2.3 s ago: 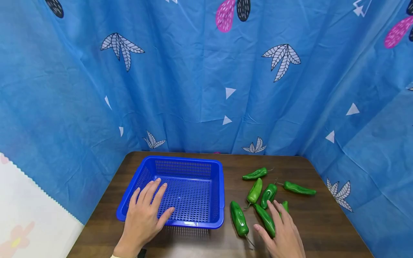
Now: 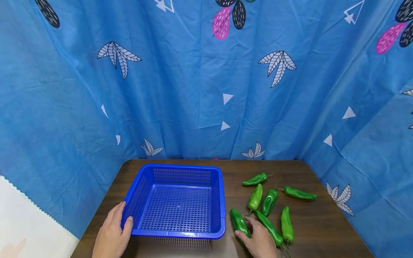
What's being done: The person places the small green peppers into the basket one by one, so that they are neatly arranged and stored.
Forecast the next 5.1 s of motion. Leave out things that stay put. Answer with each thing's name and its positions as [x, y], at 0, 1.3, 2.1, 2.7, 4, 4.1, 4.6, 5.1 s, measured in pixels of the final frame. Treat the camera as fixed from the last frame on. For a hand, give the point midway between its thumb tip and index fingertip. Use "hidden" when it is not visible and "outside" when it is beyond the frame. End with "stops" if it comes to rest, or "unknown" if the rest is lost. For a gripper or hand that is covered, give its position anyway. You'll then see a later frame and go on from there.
plump dark green pepper: [239, 224] [241, 204] [228, 194] [214, 188] [172, 178] [171, 179] [165, 186] [167, 190]
left hand: [125, 211] [125, 212] [126, 213] [131, 214] stops
right hand: [240, 227] [242, 209] [228, 199] [214, 193] [172, 181] [171, 182] [166, 190] [168, 195]

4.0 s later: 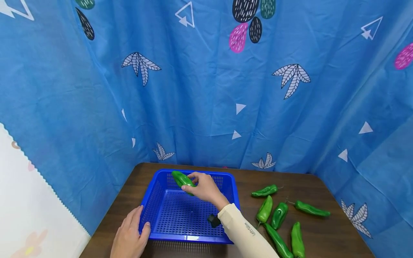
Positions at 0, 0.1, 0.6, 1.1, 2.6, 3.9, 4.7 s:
plump dark green pepper: [184, 181] [182, 182] [176, 189] [177, 193] [182, 194] stops
right hand: [183, 185] [182, 185] [177, 193] [178, 198] [184, 191] [217, 164] [251, 179]

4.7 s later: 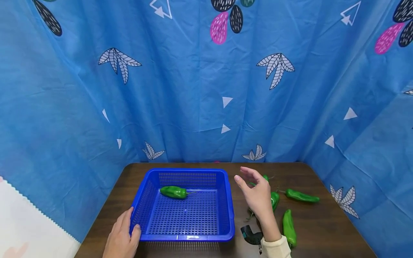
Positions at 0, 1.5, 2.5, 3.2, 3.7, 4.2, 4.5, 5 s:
slender green pepper: [269, 230] [269, 230] [271, 230] [270, 231] [270, 230] [269, 227] [267, 224] [260, 210]
right hand: [238, 174] [280, 224] [274, 234] [272, 237] [272, 236] [271, 232] [271, 230] [263, 216]

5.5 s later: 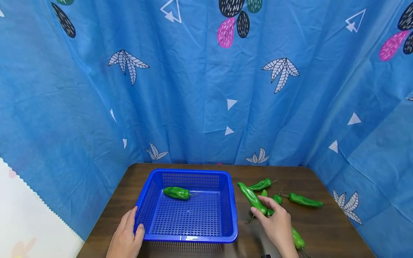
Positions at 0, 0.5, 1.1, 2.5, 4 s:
slender green pepper: [252, 198] [245, 192] [232, 188] [201, 178] [180, 180]
right hand: [255, 204] [247, 197] [234, 193] [203, 183] [180, 184]

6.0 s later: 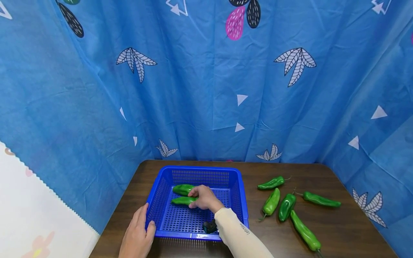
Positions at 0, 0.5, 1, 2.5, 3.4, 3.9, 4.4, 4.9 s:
right hand: [187, 204] [188, 205] [188, 204] [184, 189] [195, 176] [208, 174] [229, 173] [247, 178]

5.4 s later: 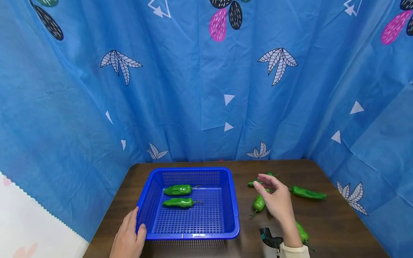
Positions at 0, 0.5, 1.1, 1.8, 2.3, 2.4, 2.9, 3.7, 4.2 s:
long light green pepper: [301, 231] [301, 231] [301, 231] [301, 231] [301, 231] [289, 222] [289, 223] [289, 221] [285, 214]
right hand: [257, 180] [271, 190] [284, 202] [303, 216] [296, 222] [295, 222] [294, 225] [296, 223] [294, 215]

